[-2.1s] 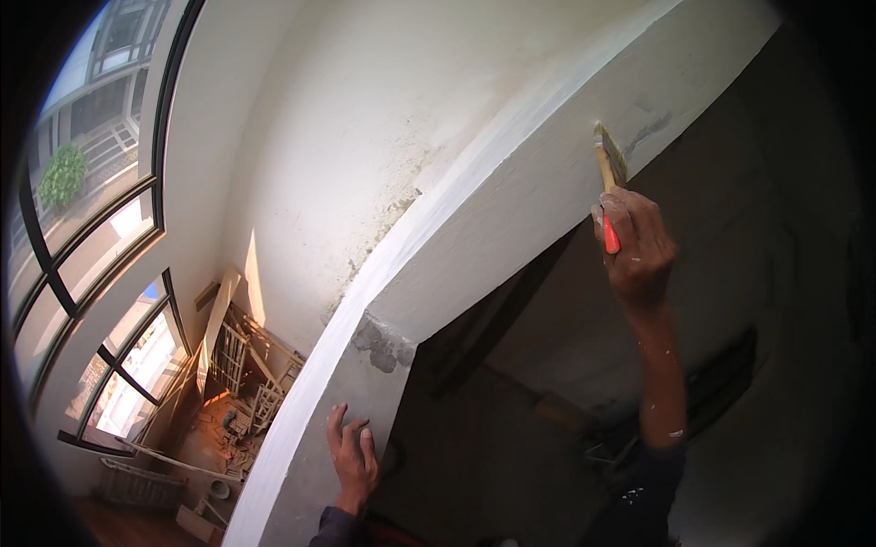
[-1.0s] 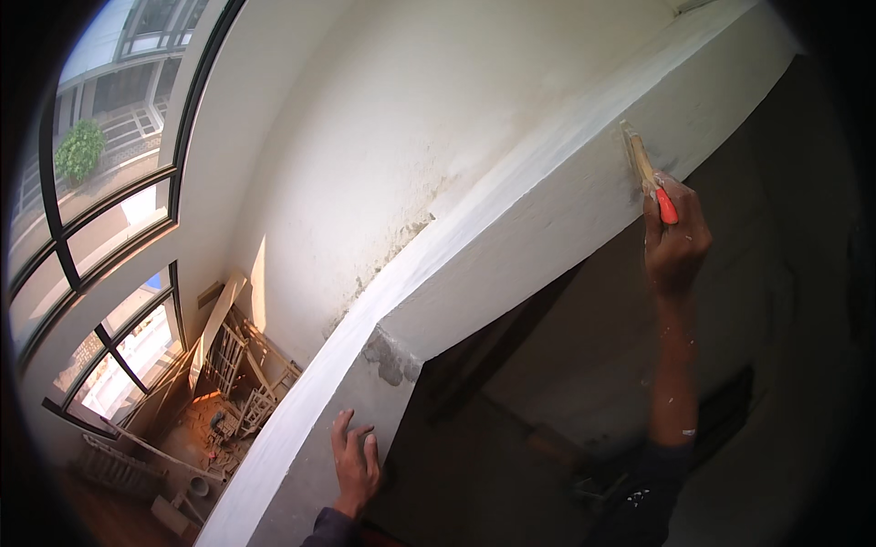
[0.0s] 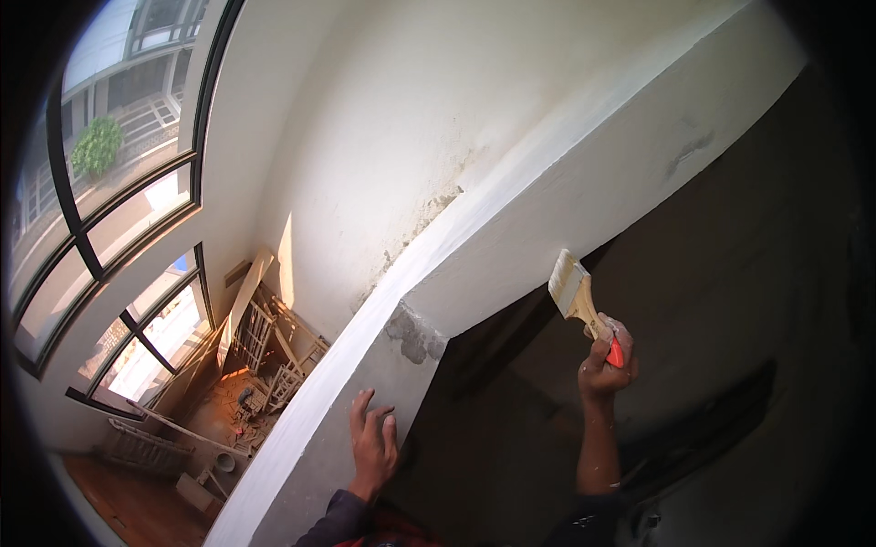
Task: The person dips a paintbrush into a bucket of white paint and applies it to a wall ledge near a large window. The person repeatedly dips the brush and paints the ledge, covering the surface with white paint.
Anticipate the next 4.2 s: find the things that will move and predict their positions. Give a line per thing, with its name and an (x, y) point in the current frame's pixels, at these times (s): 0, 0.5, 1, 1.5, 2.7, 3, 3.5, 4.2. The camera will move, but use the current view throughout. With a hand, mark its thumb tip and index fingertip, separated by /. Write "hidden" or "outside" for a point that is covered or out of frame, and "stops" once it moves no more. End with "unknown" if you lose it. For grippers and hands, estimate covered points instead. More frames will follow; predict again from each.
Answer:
wooden paintbrush with red tip: (586, 306) (583, 370) (454, 477) (414, 459) (438, 469) (494, 474) (578, 417) (491, 328)
left hand: (389, 419)/(390, 411) (378, 422)/(379, 414) (352, 425)/(338, 413) (360, 413)/(343, 379) (360, 407)/(344, 391) (381, 441)/(371, 428) (419, 427)/(416, 428) (430, 420)/(422, 424)
right hand: (607, 331)/(611, 317) (599, 399)/(598, 391) (456, 472)/(452, 471) (415, 464)/(414, 464) (445, 478)/(441, 477) (512, 489)/(506, 489) (600, 439)/(592, 434) (495, 359)/(501, 352)

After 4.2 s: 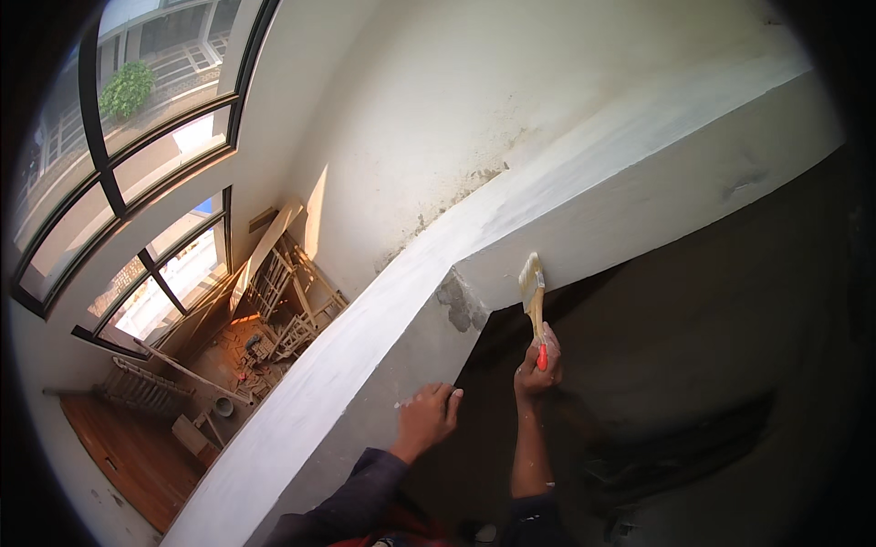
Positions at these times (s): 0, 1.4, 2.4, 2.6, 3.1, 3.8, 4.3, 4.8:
wooden paintbrush with red tip: (537, 308) (493, 288) (509, 317) (475, 300) (549, 294) (522, 308) (584, 294) (484, 327)
left hand: (459, 393)/(450, 395) (470, 403)/(458, 410) (471, 406)/(462, 411) (469, 407)/(460, 412) (469, 406)/(459, 412) stops
right hand: (536, 339)/(542, 334) (477, 319)/(472, 308) (518, 340)/(525, 333) (482, 317)/(489, 311) (543, 315)/(557, 311) (528, 327)/(537, 322) (565, 323)/(571, 317) (485, 348)/(488, 338)

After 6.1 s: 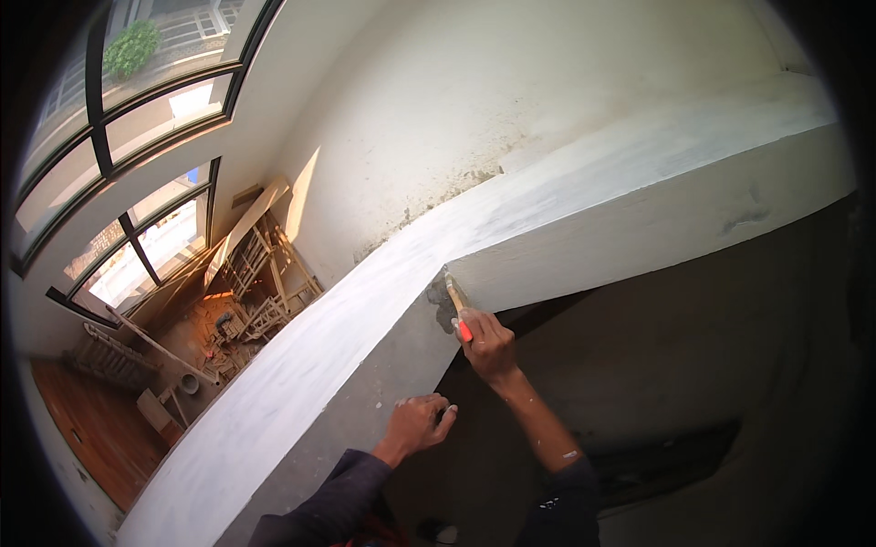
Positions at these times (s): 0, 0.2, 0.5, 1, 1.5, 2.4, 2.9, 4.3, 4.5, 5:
wooden paintbrush with red tip: (458, 302) (508, 287) (628, 255) (615, 252) (519, 284) (650, 286) (698, 281) (654, 282) (567, 310) (628, 315)
right hand: (465, 323)/(468, 312) (512, 303)/(521, 293) (634, 269)/(646, 261) (591, 281)/(593, 271) (517, 308)/(520, 298) (664, 308)/(669, 307) (682, 299)/(692, 297) (637, 310)/(641, 308) (554, 339)/(556, 337) (625, 341)/(633, 341)

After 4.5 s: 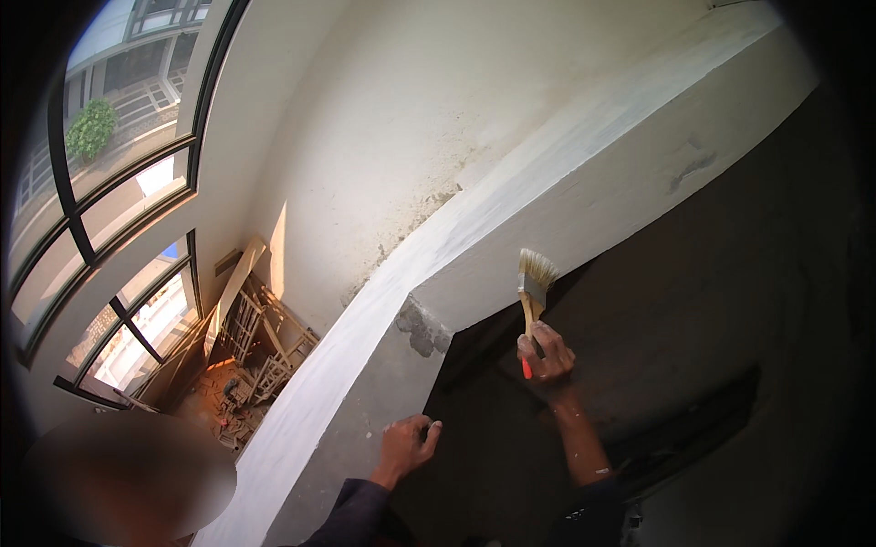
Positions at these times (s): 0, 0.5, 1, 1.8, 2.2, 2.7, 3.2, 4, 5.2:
wooden paintbrush with red tip: (530, 309) (590, 299) (575, 293) (515, 277) (635, 182) (428, 316) (428, 317) (562, 242) (514, 363)
right hand: (524, 340)/(524, 338) (594, 326)/(601, 323) (565, 326)/(564, 319) (520, 287)/(530, 279) (629, 199)/(635, 187) (427, 337)/(423, 328) (432, 328)/(434, 320) (550, 271)/(547, 258) (514, 383)/(517, 378)

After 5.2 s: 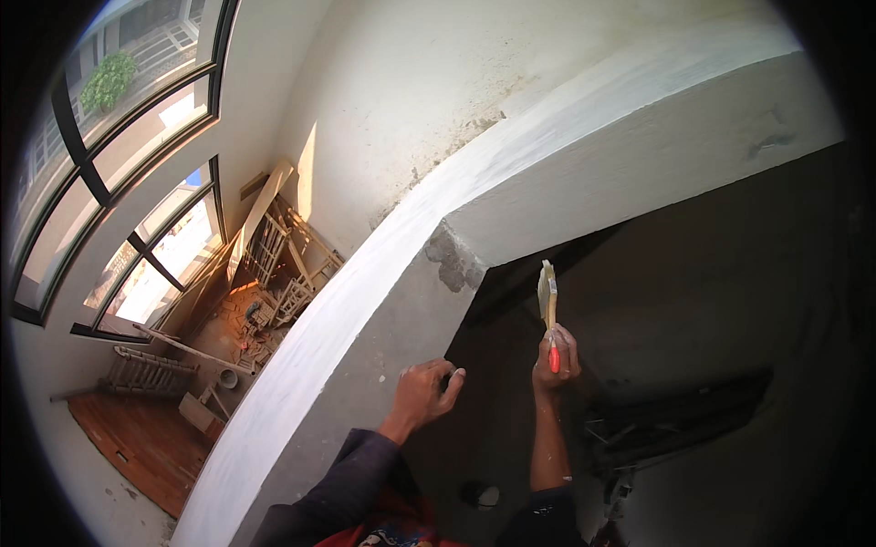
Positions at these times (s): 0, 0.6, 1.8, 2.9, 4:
wooden paintbrush with red tip: (550, 312) (481, 271) (580, 301) (542, 255) (465, 251)
right hand: (548, 334)/(552, 329) (484, 295)/(487, 288) (576, 326)/(586, 323) (544, 268)/(549, 263) (467, 270)/(462, 257)

